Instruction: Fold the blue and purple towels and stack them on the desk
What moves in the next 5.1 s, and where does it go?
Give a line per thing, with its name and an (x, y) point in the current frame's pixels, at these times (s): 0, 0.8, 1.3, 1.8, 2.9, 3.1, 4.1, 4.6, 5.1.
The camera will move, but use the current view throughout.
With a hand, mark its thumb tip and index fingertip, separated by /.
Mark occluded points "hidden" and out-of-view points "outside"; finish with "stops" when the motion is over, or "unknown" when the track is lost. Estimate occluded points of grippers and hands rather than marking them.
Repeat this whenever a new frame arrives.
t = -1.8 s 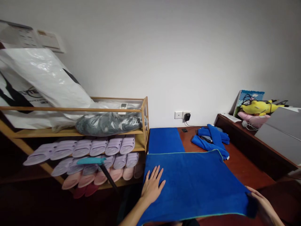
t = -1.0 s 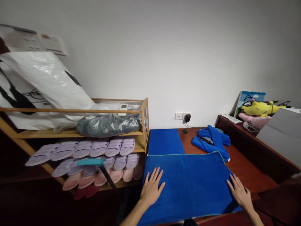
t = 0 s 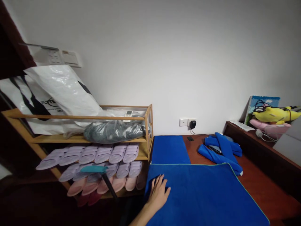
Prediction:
blue towel with green trim: (200, 193) (200, 195) (202, 196) (235, 220) (181, 189) (182, 193) (182, 202) outside outside
left hand: (168, 188)/(168, 182) (192, 164)/(190, 160) (194, 154)/(193, 154) (176, 152)/(178, 146) (128, 157)/(131, 151) (129, 157)/(132, 151) (125, 157)/(125, 158) (104, 182)/(104, 181) (116, 193)/(115, 191)
right hand: (226, 207)/(225, 199) (227, 147)/(225, 139) (223, 144)/(219, 140) unknown

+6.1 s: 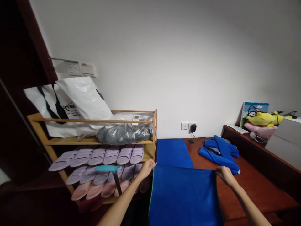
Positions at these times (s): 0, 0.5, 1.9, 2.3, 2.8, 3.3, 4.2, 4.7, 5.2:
blue towel with green trim: (185, 196) (185, 192) (183, 189) (182, 185) (180, 185) (182, 188) (185, 194) (186, 202) (188, 210)
folded plain blue towel: (174, 153) (174, 153) (174, 153) (174, 153) (174, 153) (174, 153) (174, 153) (175, 158) (177, 165)
left hand: (156, 165)/(155, 166) (157, 165)/(154, 167) (156, 162)/(157, 164) (155, 161)/(157, 161) (169, 172)/(168, 163) (168, 180)/(166, 169) (168, 191)/(165, 179) (168, 206)/(166, 190) outside/(168, 208)
right hand: (216, 171)/(215, 173) (214, 168)/(216, 173) (206, 162)/(206, 164) (201, 159)/(200, 161) (183, 170)/(184, 163) (194, 176)/(196, 167) (203, 189)/(202, 177) (209, 203)/(207, 188) (218, 225)/(215, 205)

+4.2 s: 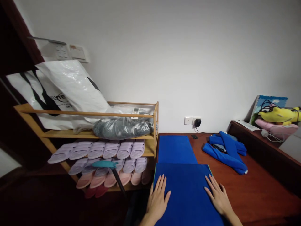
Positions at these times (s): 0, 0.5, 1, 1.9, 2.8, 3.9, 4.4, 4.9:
blue towel with green trim: (187, 195) (188, 204) (190, 211) (193, 216) (194, 193) (185, 172) (183, 168) (182, 171)
folded plain blue towel: (176, 149) (177, 156) (180, 165) (177, 147) stops
left hand: (169, 191)/(167, 177) (169, 208)/(168, 190) outside/(169, 208) (157, 192)/(153, 192) (152, 166)/(147, 166) (161, 142)/(159, 144) (163, 150)/(163, 146) (170, 164)/(169, 156)
right hand: (206, 190)/(206, 177) (213, 206)/(212, 189) outside/(220, 208) (233, 195)/(230, 192) (247, 165)/(243, 162) (210, 144)/(209, 145) (198, 149)/(198, 146) (193, 163)/(195, 156)

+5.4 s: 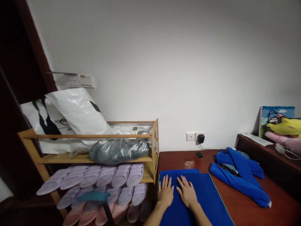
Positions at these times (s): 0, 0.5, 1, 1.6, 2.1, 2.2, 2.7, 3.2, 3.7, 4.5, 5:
blue towel with green trim: (195, 200) (185, 199) (186, 197) (186, 181) (183, 171) stops
folded plain blue towel: (180, 171) (180, 171) (180, 171) (176, 156) hidden hidden hidden hidden hidden hidden hidden
blue towel with white tag: (239, 185) (239, 185) (239, 185) (239, 185) (239, 185) (239, 185) (242, 191) (246, 211) (233, 218) outside outside
left hand: (173, 186)/(173, 175) (170, 185)/(168, 176) outside/(181, 206) (179, 202)/(177, 187) unknown
right hand: (176, 185)/(176, 176) (199, 179)/(202, 172) (190, 222)/(190, 204) (187, 200)/(190, 188) (184, 187)/(187, 177) (188, 186)/(188, 179) (239, 196)/(239, 193) (256, 223)/(257, 215) outside outside outside

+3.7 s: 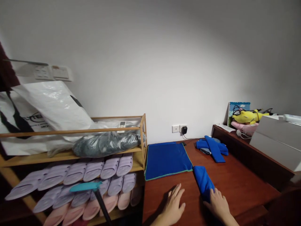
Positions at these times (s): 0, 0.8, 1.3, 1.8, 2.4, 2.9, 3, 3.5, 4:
blue towel with white tag: (205, 185) (199, 202) (195, 211) (180, 210) (190, 205) (193, 208) (196, 210) (196, 204) (200, 203)
left hand: (183, 205)/(185, 190) (180, 207)/(186, 203) (180, 219)/(183, 210) (174, 214)/(175, 196) (173, 215)/(172, 197) (168, 217)/(167, 200) (167, 218)/(167, 200) (161, 209)/(160, 194) (152, 194)/(153, 186)
right hand: (209, 199)/(210, 191) (195, 200)/(190, 196) (210, 196)/(206, 188) (178, 212)/(176, 198) (209, 197)/(206, 187) (226, 199)/(222, 188) (233, 196)/(228, 186) (212, 196)/(210, 185) (244, 187)/(240, 180)

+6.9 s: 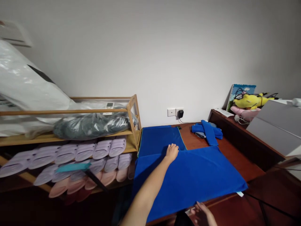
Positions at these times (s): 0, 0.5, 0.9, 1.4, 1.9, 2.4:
blue towel with white tag: (186, 178) (186, 175) (186, 174) (202, 189) (199, 192) (170, 191)
left hand: (180, 150)/(179, 147) (183, 151)/(181, 147) (184, 148)/(183, 146) (189, 153)/(189, 151) (168, 152)/(169, 146) (137, 149)/(139, 142)

